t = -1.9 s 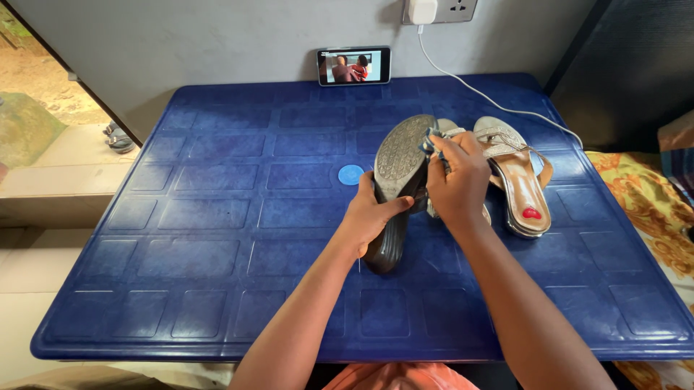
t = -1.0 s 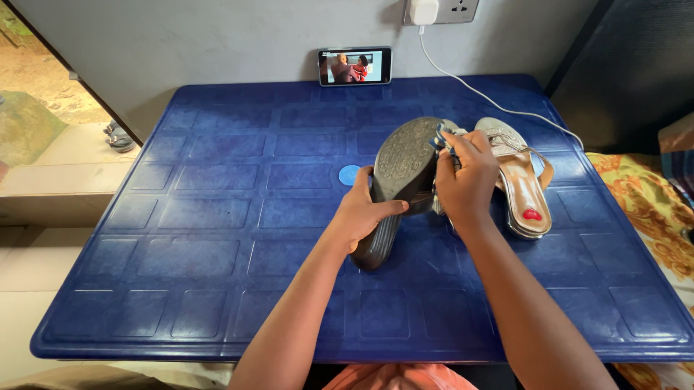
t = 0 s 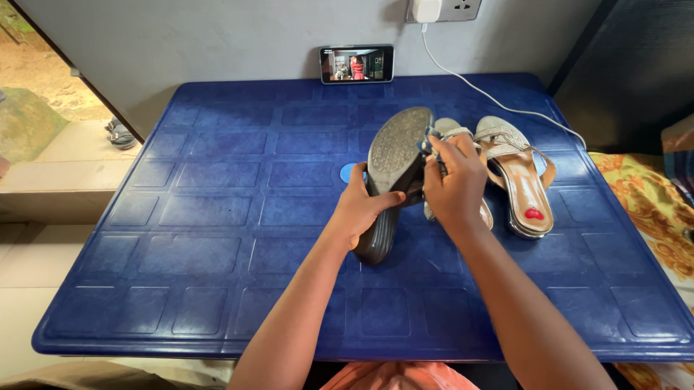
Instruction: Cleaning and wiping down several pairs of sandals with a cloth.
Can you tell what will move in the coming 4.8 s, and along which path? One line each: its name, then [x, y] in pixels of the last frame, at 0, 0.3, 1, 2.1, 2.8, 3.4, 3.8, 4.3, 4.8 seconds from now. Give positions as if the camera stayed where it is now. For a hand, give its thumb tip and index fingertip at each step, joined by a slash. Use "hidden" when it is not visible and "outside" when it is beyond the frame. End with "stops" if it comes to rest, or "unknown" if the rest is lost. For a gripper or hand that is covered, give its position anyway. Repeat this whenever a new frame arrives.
black wedge sandal: [391, 182] [386, 180] [383, 177] [375, 176] [373, 175] [364, 171] [366, 170] [377, 172] [365, 171]
blue and white patterned cloth: [430, 144] [418, 151] [411, 156] [385, 170] [379, 182] [379, 204] [377, 200] [382, 181] [377, 199]
left hand: [404, 196]/[375, 165] [400, 190]/[373, 166] [394, 180]/[373, 170] [364, 157]/[376, 165] [362, 162]/[367, 169] [354, 161]/[352, 170] [357, 161]/[353, 168] [371, 166]/[362, 167] [358, 164]/[350, 169]
right hand: [431, 159]/[431, 139] [417, 166]/[416, 146] [414, 171]/[407, 150] [396, 189]/[380, 170] [387, 196]/[377, 179] [388, 214]/[373, 203] [387, 209]/[372, 198] [388, 193]/[379, 177] [380, 211]/[371, 193]

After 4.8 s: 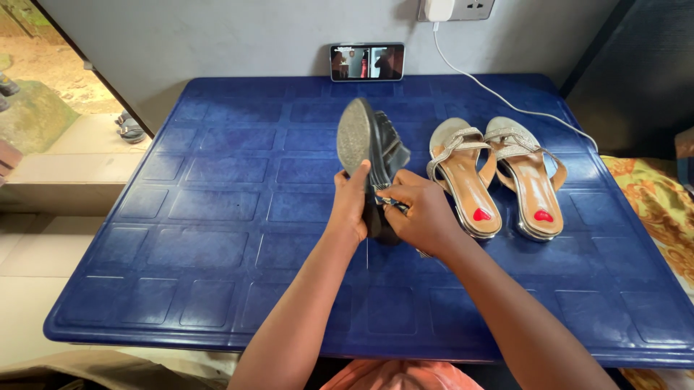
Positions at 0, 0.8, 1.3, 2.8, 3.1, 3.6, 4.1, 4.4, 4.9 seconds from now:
black wedge sandal: [372, 168] [334, 160] [359, 155] [342, 155] [328, 157] [321, 162] [321, 159] stops
blue and white patterned cloth: [384, 197] [377, 191] [384, 184] [374, 191] [368, 192] [372, 186] stops
left hand: [365, 161]/[358, 166] [318, 153]/[331, 156] [352, 149]/[344, 153] [334, 152]/[332, 160] [310, 156]/[336, 152] [304, 152]/[330, 148] [309, 152]/[325, 158] [322, 150]/[328, 156] [310, 147]/[320, 156]
right hand: [387, 208]/[378, 191] [383, 205]/[372, 188] [393, 196]/[382, 182] [384, 211]/[369, 190] [377, 215]/[359, 193] [377, 212]/[361, 192] [382, 207]/[367, 186] [387, 201]/[377, 180] [388, 204]/[374, 188]

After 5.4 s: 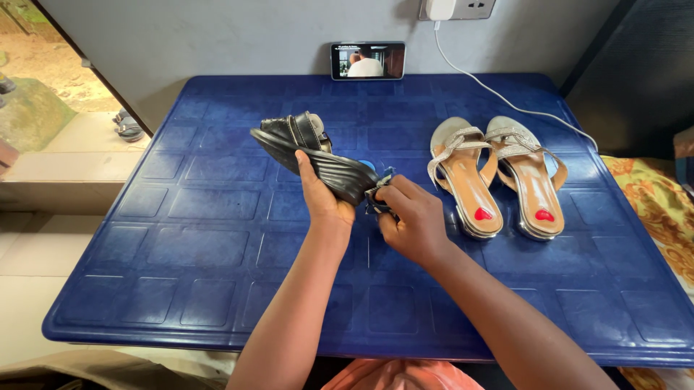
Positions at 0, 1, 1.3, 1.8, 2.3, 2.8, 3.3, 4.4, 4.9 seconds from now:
black wedge sandal: [316, 159] [313, 150] [307, 155] [312, 162] [301, 153] [334, 154] [384, 168] [389, 176] [396, 179]
blue and white patterned cloth: [378, 193] [371, 191] [368, 192] [367, 205] [381, 195] [379, 188] [388, 183] [391, 181] [398, 180]
left hand: [295, 154]/[324, 144] [321, 150]/[311, 151] [301, 155]/[307, 160] [292, 159]/[315, 155] [290, 150]/[303, 156] [331, 148]/[331, 156] [376, 159]/[367, 165] [380, 160]/[380, 168] [384, 162]/[386, 169]
right hand: [386, 211]/[382, 195] [380, 210]/[370, 189] [380, 215]/[372, 198] [378, 217]/[370, 205] [392, 209]/[386, 198] [393, 200]/[382, 185] [396, 193]/[389, 177] [398, 194]/[390, 178] [402, 196]/[394, 178]

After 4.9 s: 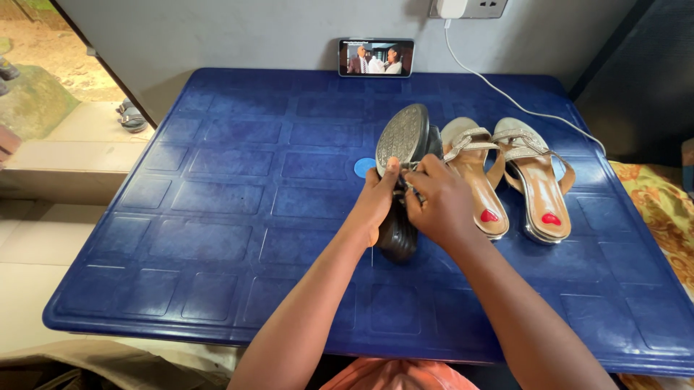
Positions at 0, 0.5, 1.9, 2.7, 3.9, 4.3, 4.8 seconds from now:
black wedge sandal: [403, 177] [406, 180] [399, 176] [375, 160] [339, 158] [338, 160] [329, 156]
blue and white patterned cloth: [407, 178] [415, 165] [405, 176] [387, 196] [374, 199] [373, 201] [383, 198]
left hand: [392, 159]/[393, 167] [398, 160]/[396, 170] [390, 156]/[386, 164] [360, 146]/[359, 161] [337, 139]/[349, 148] [332, 141]/[346, 147] [323, 140]/[335, 140]
right hand: [410, 193]/[403, 175] [419, 182]/[413, 161] [406, 191]/[404, 179] [390, 208]/[389, 196] [376, 222]/[369, 211] [377, 219]/[371, 210] [390, 211]/[382, 202]

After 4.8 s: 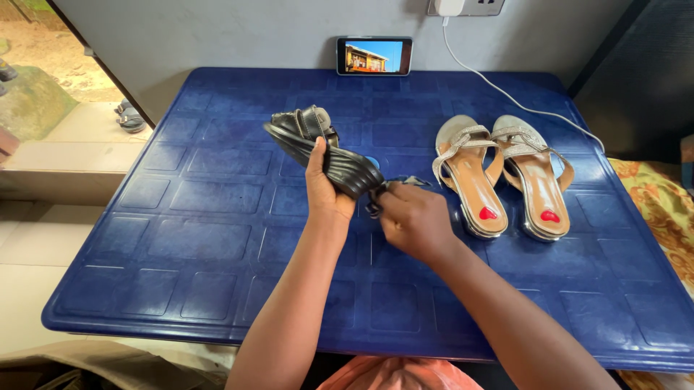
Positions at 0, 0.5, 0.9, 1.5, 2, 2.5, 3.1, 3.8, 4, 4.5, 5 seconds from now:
black wedge sandal: [325, 155] [329, 156] [325, 150] [342, 147] [327, 145] [328, 148] [338, 147] [358, 152] [351, 151] [358, 151] [346, 152]
left hand: [319, 139]/[331, 139] [330, 140]/[343, 146] [343, 140]/[334, 144] [369, 151]/[335, 147] [347, 143]/[322, 146] [347, 142]/[335, 142] [357, 147]/[330, 149] [376, 155]/[349, 152] [369, 152]/[345, 152] [377, 156]/[351, 154] [364, 149]/[353, 148]
right hand: [386, 209]/[378, 200] [385, 199]/[383, 192] [388, 195]/[384, 189] [391, 191]/[388, 181] [375, 201]/[381, 180] [391, 204]/[378, 181] [399, 199]/[380, 181] [406, 196]/[384, 177] stops

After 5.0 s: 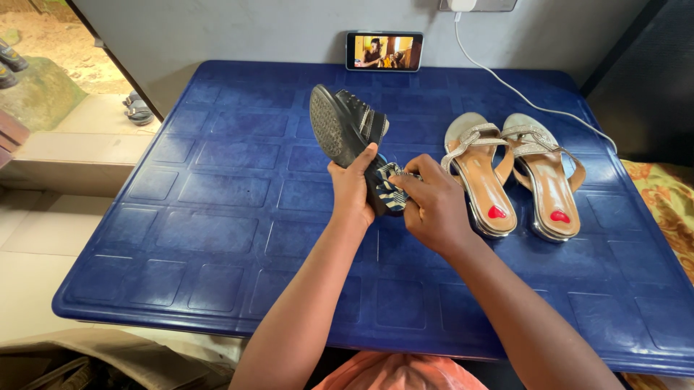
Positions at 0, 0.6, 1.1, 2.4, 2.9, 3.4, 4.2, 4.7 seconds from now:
black wedge sandal: [356, 147] [339, 147] [334, 151] [338, 149] [338, 149] [337, 149] [346, 142] [363, 146]
blue and white patterned cloth: [393, 187] [388, 186] [386, 189] [388, 204] [388, 204] [387, 205] [409, 179] [403, 176]
left hand: [374, 144]/[363, 143] [353, 138]/[346, 141] [337, 136]/[346, 140] [337, 132]/[347, 137] [337, 132]/[349, 139] [337, 132]/[346, 138] [349, 132]/[358, 136] [366, 139]/[373, 145]
right hand: [415, 197]/[394, 177] [408, 201]/[391, 182] [403, 203]/[394, 196] [403, 201]/[393, 195] [402, 202]/[392, 195] [403, 203]/[393, 196] [416, 191]/[411, 180] [420, 186]/[409, 174]

